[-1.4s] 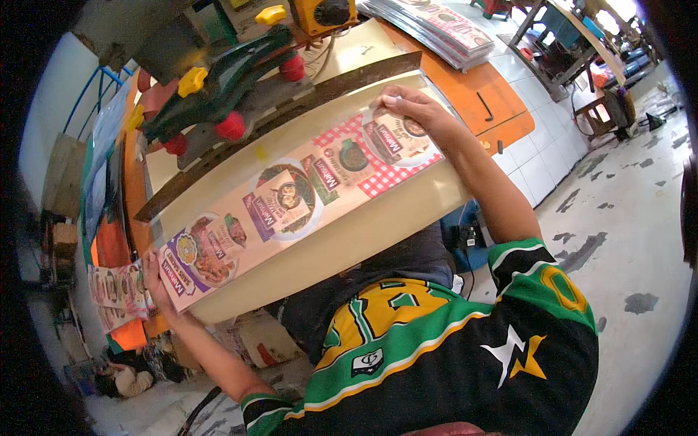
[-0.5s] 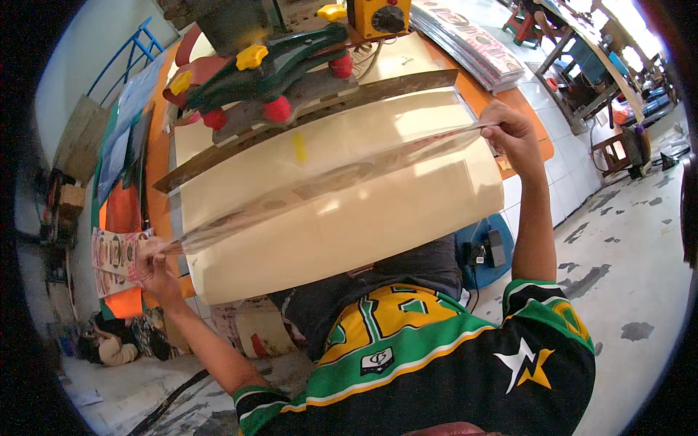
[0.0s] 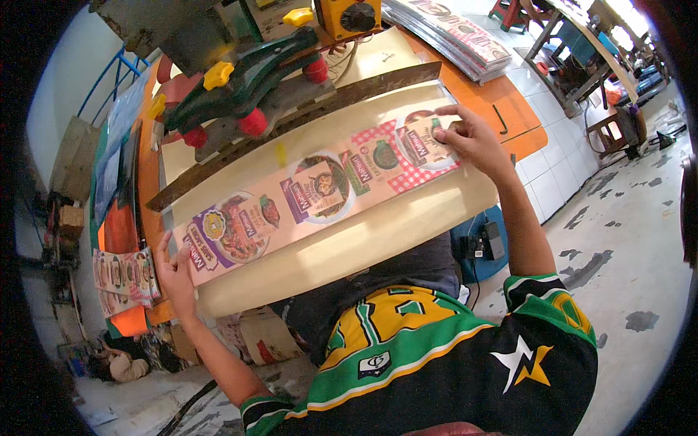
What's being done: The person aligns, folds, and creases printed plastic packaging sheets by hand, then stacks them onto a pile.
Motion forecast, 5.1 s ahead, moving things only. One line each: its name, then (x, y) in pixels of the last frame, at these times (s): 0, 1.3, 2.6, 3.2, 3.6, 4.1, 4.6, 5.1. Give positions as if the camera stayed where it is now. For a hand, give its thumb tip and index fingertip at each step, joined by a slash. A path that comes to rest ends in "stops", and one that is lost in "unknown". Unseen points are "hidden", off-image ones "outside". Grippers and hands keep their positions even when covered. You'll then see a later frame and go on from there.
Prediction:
pink printed plastic packaging sheet: (321, 190) (313, 162) (310, 162) (302, 166) (298, 164) (301, 166) (307, 160) (306, 161)
left hand: (180, 247)/(172, 236) (186, 217)/(186, 209) (187, 213)/(185, 205) (188, 213)/(186, 207) (191, 209)/(189, 202) (193, 209)/(191, 204) (194, 236)/(191, 228) (195, 238)/(192, 227)
right hand: (438, 133)/(438, 125) (416, 104)/(420, 101) (416, 103)/(421, 102) (417, 100)/(423, 97) (420, 99)/(425, 97) (421, 101)/(424, 96) (429, 117)/(425, 111) (430, 116)/(425, 108)

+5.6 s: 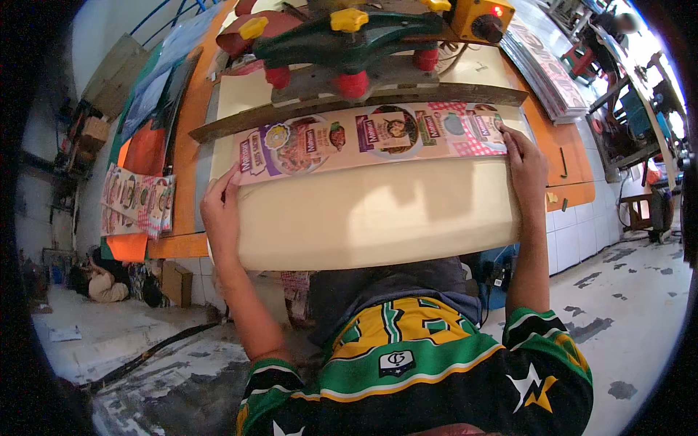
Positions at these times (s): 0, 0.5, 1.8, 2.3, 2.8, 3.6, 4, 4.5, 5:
left hand: (236, 176)/(234, 164) (239, 176)/(237, 166) (234, 176)/(231, 166) (234, 177)/(232, 163) (234, 175)/(232, 163) (233, 176)/(232, 164) (234, 176)/(232, 164) (234, 175)/(233, 164) (235, 154)/(238, 141)
right hand: (508, 136)/(505, 126) (509, 137)/(508, 127) (507, 137)/(505, 129) (507, 137)/(503, 129) (506, 136)/(503, 129) (507, 136)/(503, 128) (508, 136)/(505, 127) (507, 134)/(504, 127) (498, 120)/(497, 114)

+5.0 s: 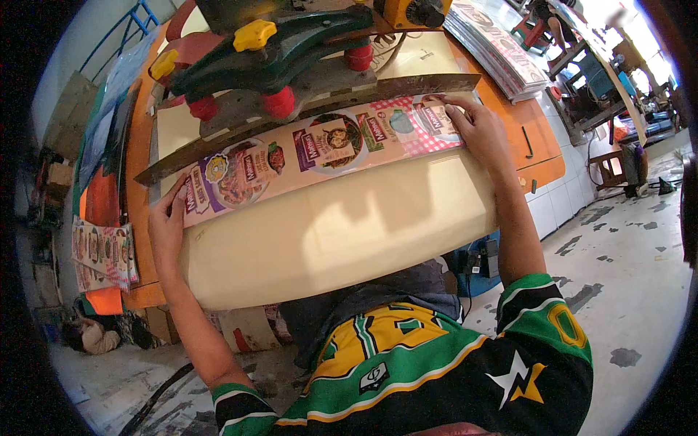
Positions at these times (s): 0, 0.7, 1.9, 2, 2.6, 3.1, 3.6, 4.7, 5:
pink printed plastic packaging sheet: (322, 148) (322, 151) (324, 149) (324, 149) (319, 152) (317, 151) (319, 150) (325, 155) (310, 162)
left hand: (182, 192)/(183, 176) (179, 194)/(177, 180) (179, 194)/(176, 180) (179, 194)/(176, 180) (183, 192)/(177, 180) (182, 193)/(175, 181) (178, 193)/(173, 184) (171, 214)/(161, 201) (162, 235)/(141, 226)
right hand: (449, 108)/(448, 101) (451, 110)/(450, 105) (452, 110)/(449, 103) (452, 110)/(449, 103) (456, 108)/(452, 96) (457, 108)/(452, 93) (457, 109)/(453, 94) (479, 105)/(461, 92) (483, 115)/(466, 99)

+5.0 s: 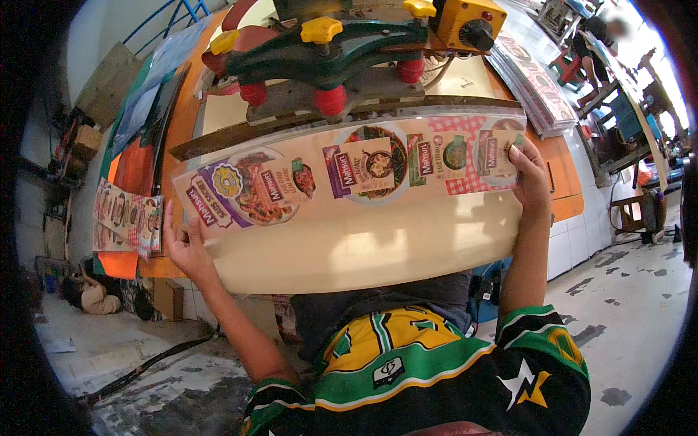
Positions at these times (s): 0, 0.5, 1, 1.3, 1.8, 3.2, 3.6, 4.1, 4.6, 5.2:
pink printed plastic packaging sheet: (351, 170) (355, 167) (361, 162) (360, 169) (348, 184) (340, 214) (341, 217) (342, 216) (353, 217) (352, 217)
left hand: (195, 215)/(174, 202) (196, 217)/(193, 214) (195, 216)/(193, 214) (191, 217)/(190, 215) (183, 227)/(187, 226) (137, 235)/(143, 225) (127, 239)/(133, 224) (136, 244)/(142, 226) (291, 215)/(271, 189) (496, 194)/(492, 182)
right hand: (513, 148)/(499, 131) (510, 151)/(498, 134) (507, 153)/(493, 134) (502, 152)/(492, 135) (517, 151)/(502, 142) (487, 189)/(481, 178) (496, 182)/(484, 178) (510, 183)/(503, 178) (508, 181)/(496, 178) (470, 199)/(460, 185)

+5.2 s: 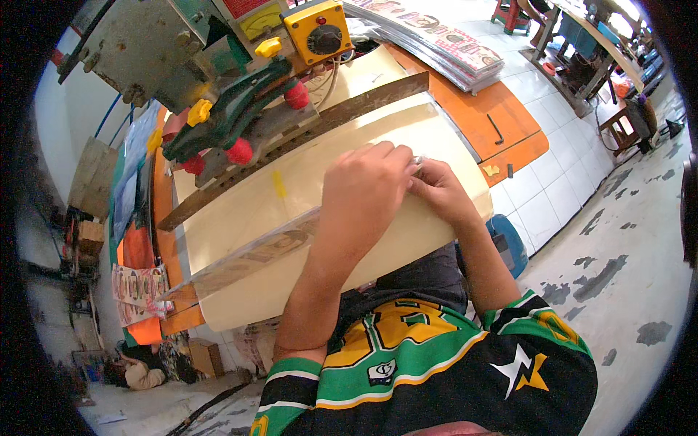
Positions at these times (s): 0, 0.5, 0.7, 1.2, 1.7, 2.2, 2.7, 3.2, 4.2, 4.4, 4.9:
pink printed plastic packaging sheet: (292, 237) (302, 236) (304, 235) (307, 234) (307, 232) (305, 231) (303, 229) (306, 227) (277, 238) (284, 240) (379, 244)
left hand: (412, 171)/(407, 161) (422, 173)/(427, 161) (422, 173)/(426, 162) (425, 175)/(431, 163) (427, 171)/(427, 162) (423, 168)/(430, 154) (404, 155)/(411, 145) (258, 173)/(288, 140) (358, 185)/(360, 173) (230, 199)/(246, 190) (94, 288)/(96, 277)
right hand: (404, 183)/(393, 174) (407, 186)/(397, 179) (408, 183)/(399, 180) (407, 186)/(400, 183) (408, 181)/(400, 181) (411, 180)/(399, 179) (408, 180)/(395, 178) (407, 184)/(395, 181) (391, 211)/(378, 194) (385, 227)/(370, 206) (543, 178)/(537, 166)

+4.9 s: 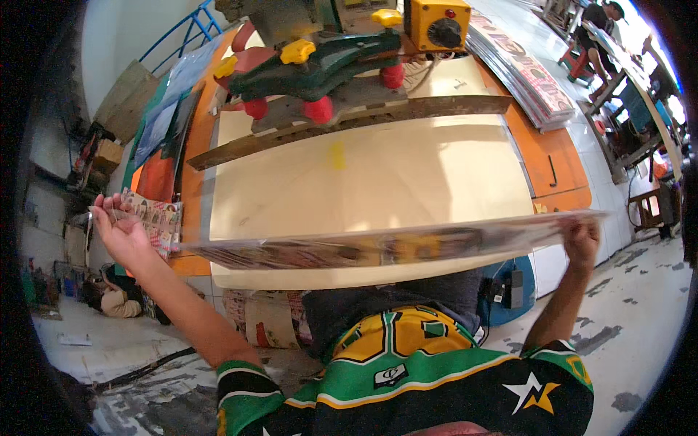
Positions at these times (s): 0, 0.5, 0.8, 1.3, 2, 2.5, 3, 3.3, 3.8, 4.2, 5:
pink printed plastic packaging sheet: (409, 245) (498, 209) (495, 202) (490, 190) (509, 224) (394, 203) (242, 218) (193, 243) (131, 223) (162, 209) (150, 216)
left hand: (94, 209)/(100, 198) (118, 222)/(125, 215) (161, 217)/(149, 204) (258, 218)/(259, 217) (124, 283)/(139, 287) (258, 415)/(282, 397) (308, 291)/(299, 258) (229, 277)/(218, 262) (141, 233)/(134, 233) (162, 228)/(152, 223) (155, 223)/(147, 218)
right hand: (578, 229)/(576, 217) (622, 193)/(615, 181) (613, 189)/(607, 179) (613, 186)/(606, 173) (637, 216)/(631, 200) (540, 180)/(531, 164) (403, 230)/(386, 210) (363, 253)/(353, 249) (366, 252)/(355, 253) (365, 254)/(355, 255) (560, 113)/(551, 109)

